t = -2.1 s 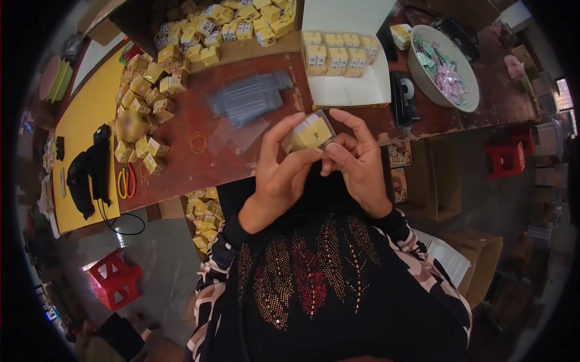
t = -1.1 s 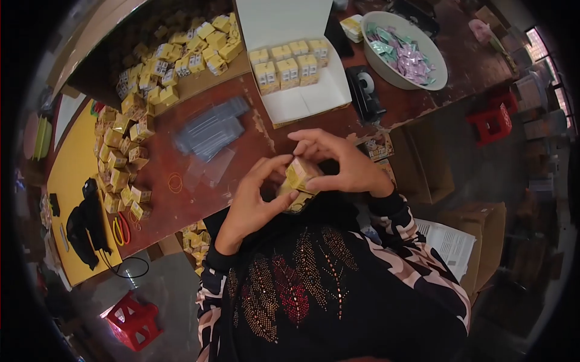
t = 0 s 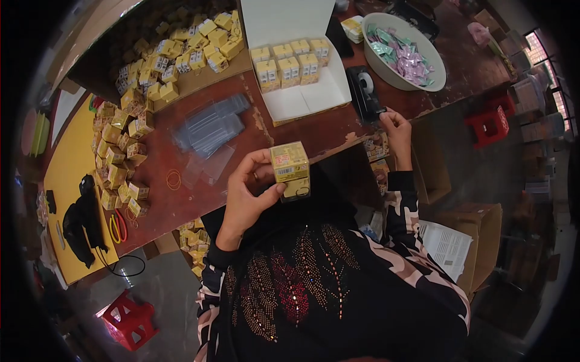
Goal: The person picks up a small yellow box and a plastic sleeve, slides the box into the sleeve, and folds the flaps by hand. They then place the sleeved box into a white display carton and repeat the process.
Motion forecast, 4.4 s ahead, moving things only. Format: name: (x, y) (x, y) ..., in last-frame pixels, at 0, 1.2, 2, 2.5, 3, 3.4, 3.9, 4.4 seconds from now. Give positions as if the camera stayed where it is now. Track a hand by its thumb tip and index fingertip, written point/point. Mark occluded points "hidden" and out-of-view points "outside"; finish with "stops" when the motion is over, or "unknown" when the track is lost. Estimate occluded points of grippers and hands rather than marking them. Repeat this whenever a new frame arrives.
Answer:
clear sleeve packed with yellow boxes: (291, 170) (286, 159) (328, 110) (333, 66) (328, 64) stops
clear plastic sleeve: hidden hidden hidden hidden hidden (212, 113) (219, 122) (248, 154)
left hand: (284, 184)/(277, 152) (278, 185)/(261, 158) (286, 164)/(299, 138) (284, 156)/(288, 125) (204, 133)/(195, 97) (207, 133)/(190, 107) (199, 116)/(202, 102) (224, 152)/(261, 139)
right hand: (383, 114)/(379, 116) (288, 165)/(283, 147) (337, 109)/(327, 87) (337, 68)/(330, 52) (331, 66)/(326, 48) (282, 113)/(278, 104) (258, 112)/(249, 85) (268, 126)/(262, 115)

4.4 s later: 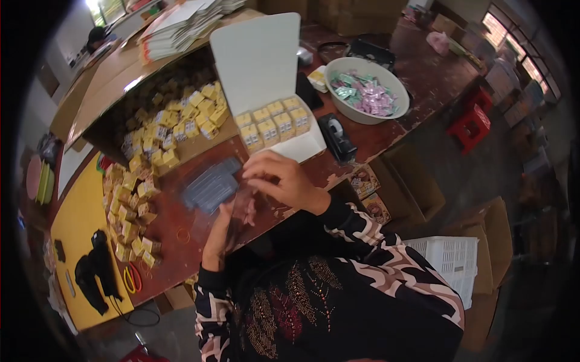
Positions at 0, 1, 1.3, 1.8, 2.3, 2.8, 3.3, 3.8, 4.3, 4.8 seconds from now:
clear plastic sleeve: (243, 204) (246, 227) (240, 227) (182, 268) (165, 292) (191, 272) (201, 267) (199, 259) (203, 252) (211, 256)
small yellow printed box: (151, 245) (151, 245) (151, 245) (151, 245) (157, 240) (170, 235) (184, 252) (191, 245) (204, 243) (213, 248)
left hand: (224, 204)/(253, 192) (248, 247)/(254, 200) (251, 238)/(244, 209) (180, 275)/(174, 263) (157, 300)/(155, 286) (187, 279)/(171, 265) (197, 272)/(173, 257) (199, 264)/(174, 250) (194, 258)/(180, 241) (203, 256)/(185, 245)
right hand: (254, 179)/(248, 172) (265, 217)/(252, 210) (261, 232)/(232, 222) (157, 229)/(145, 224) (158, 242)/(145, 236) (176, 245)/(157, 232) (190, 255)/(168, 250) (192, 246)/(180, 241) (205, 250)/(189, 231) (208, 240)/(203, 229)

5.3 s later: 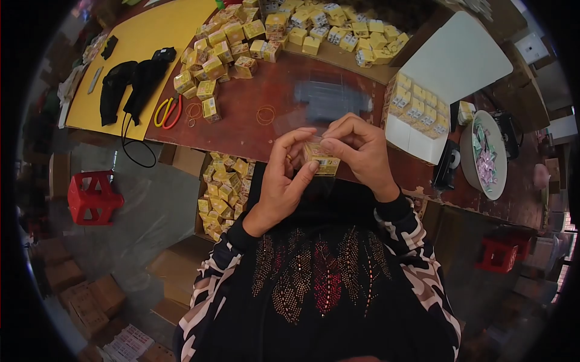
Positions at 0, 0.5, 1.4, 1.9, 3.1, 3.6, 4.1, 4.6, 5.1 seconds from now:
clear plastic sleeve: (320, 166) (318, 164) (302, 158) (271, 153) (281, 124) (312, 121) (314, 156) (325, 203) (327, 208)
small yellow printed box: (322, 158) (319, 159) (291, 163) (271, 151) (282, 140) (308, 136) (317, 180) (323, 219) hidden
yellow cube with white details: hidden hidden hidden (314, 41) (321, 113) (325, 96) (312, 152) (325, 202) (328, 204)
left hand: (316, 165)/(308, 133) (312, 159)/(315, 135) (288, 174)/(290, 129) (269, 160)/(263, 131) (256, 152)/(292, 103) (308, 156)/(298, 113) (320, 180)/(297, 123) (320, 203)/(324, 187) (323, 215)/(323, 200)
right hand: (327, 145)/(327, 139) (325, 144)/(326, 143) (308, 61)/(312, 50) (306, 46)/(321, 31) (320, 144)/(311, 102) (321, 111)/(337, 68) (328, 171)/(333, 126) (335, 210)/(334, 190) (335, 216)/(338, 202)

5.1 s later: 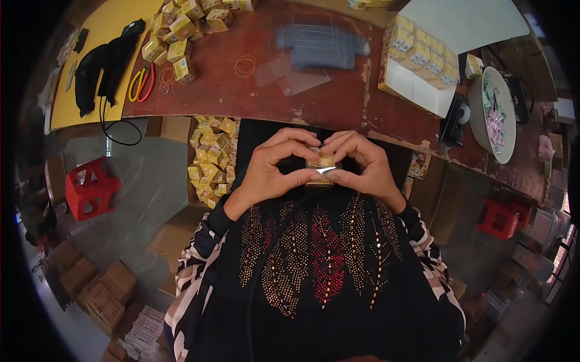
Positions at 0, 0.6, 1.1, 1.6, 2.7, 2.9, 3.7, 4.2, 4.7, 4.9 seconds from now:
clear plastic sleeve: (321, 167) (325, 170) (336, 157) (346, 139) (374, 113) (382, 111) (383, 131) (384, 157) (382, 153) (382, 149)
small yellow printed box: hidden hidden hidden (341, 158) hidden hidden (378, 152) (386, 153) (383, 150) (383, 146)
yellow cube with white details: (321, 163) (325, 170) (338, 155) (347, 133) (375, 111) (382, 111) (386, 124) (376, 172) (375, 168) (375, 165)
left hand: (316, 176)/(315, 158) (322, 161)/(324, 151) (322, 167)/(332, 155) (336, 144)/(342, 130) (359, 128)/(368, 118) (371, 132)/(381, 127) (376, 137)/(381, 119) (371, 172)/(388, 136) (369, 170)/(386, 136) (373, 167)/(381, 132)
right hand: (330, 177)/(334, 160) (336, 160)/(337, 155) (351, 167)/(355, 150) (460, 135)/(457, 137) (459, 149)/(457, 144) (413, 143)/(427, 106) (380, 136)/(403, 102) (448, 137)/(456, 118) (461, 137)/(457, 140) (471, 139)/(467, 138)

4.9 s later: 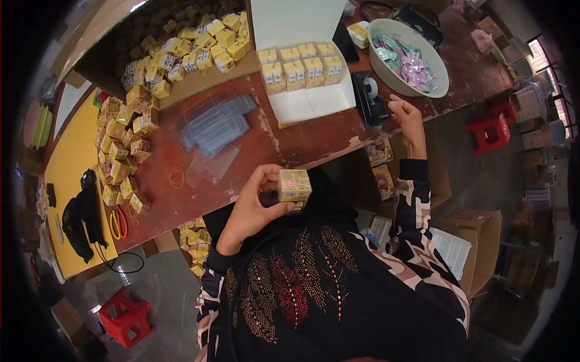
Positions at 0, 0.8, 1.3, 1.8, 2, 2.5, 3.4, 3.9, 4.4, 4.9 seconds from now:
clear plastic sleeve: (294, 187) (281, 163) (275, 162) (279, 167) (284, 169) (313, 163) (285, 89) stops
small yellow printed box: (294, 184) (278, 162) (276, 164) (274, 162) (288, 169) (320, 178) hidden hidden hidden hidden
yellow cube with white details: (295, 205) (275, 185) (262, 172) (282, 187) (269, 175) (312, 154) (284, 86) stops
clear plastic sleeve: hidden hidden hidden hidden hidden hidden hidden (197, 109) (200, 160) (227, 201)
left hand: (295, 207)/(286, 173) (280, 191)/(261, 158) (268, 184)/(250, 160) (279, 188)/(260, 157) (279, 191)/(267, 158) (295, 182)/(318, 175) (261, 120)/(236, 84) (193, 106)/(187, 97) (208, 161)/(222, 148) (217, 189)/(230, 172)
right hand: (391, 103)/(387, 105) (381, 127)/(380, 123) (291, 175)/(290, 134) (286, 177)/(274, 150) (311, 175)/(285, 131) (319, 153)/(296, 126) (293, 101)/(290, 74) (277, 108)/(272, 94) (222, 163)/(201, 147) (235, 202)/(227, 198)

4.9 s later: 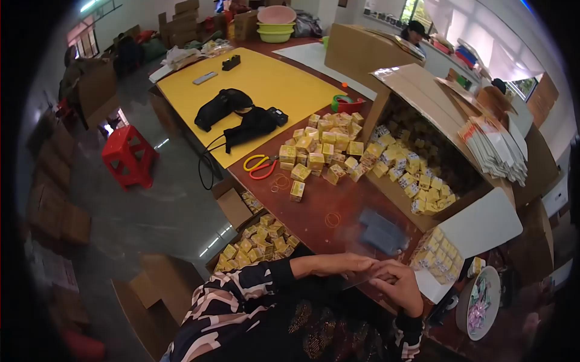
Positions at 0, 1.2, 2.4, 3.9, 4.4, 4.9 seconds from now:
clear plastic sleeve: (364, 276) (339, 238) (282, 213) (334, 250) (344, 247) (356, 269)
small yellow printed box: (297, 191) (297, 191) (321, 210) (345, 229) (347, 237) (358, 263)
left hand: (368, 265)/(377, 266) (340, 247)/(334, 219) (276, 224)/(273, 205) (328, 255)/(327, 229) (340, 253)/(338, 220) (353, 271)/(355, 251)
right hand: (373, 283)/(374, 276) (353, 233)/(351, 239) (324, 215)/(321, 196) (352, 235)/(351, 223) (357, 236)/(362, 220) (366, 261)/(369, 259)

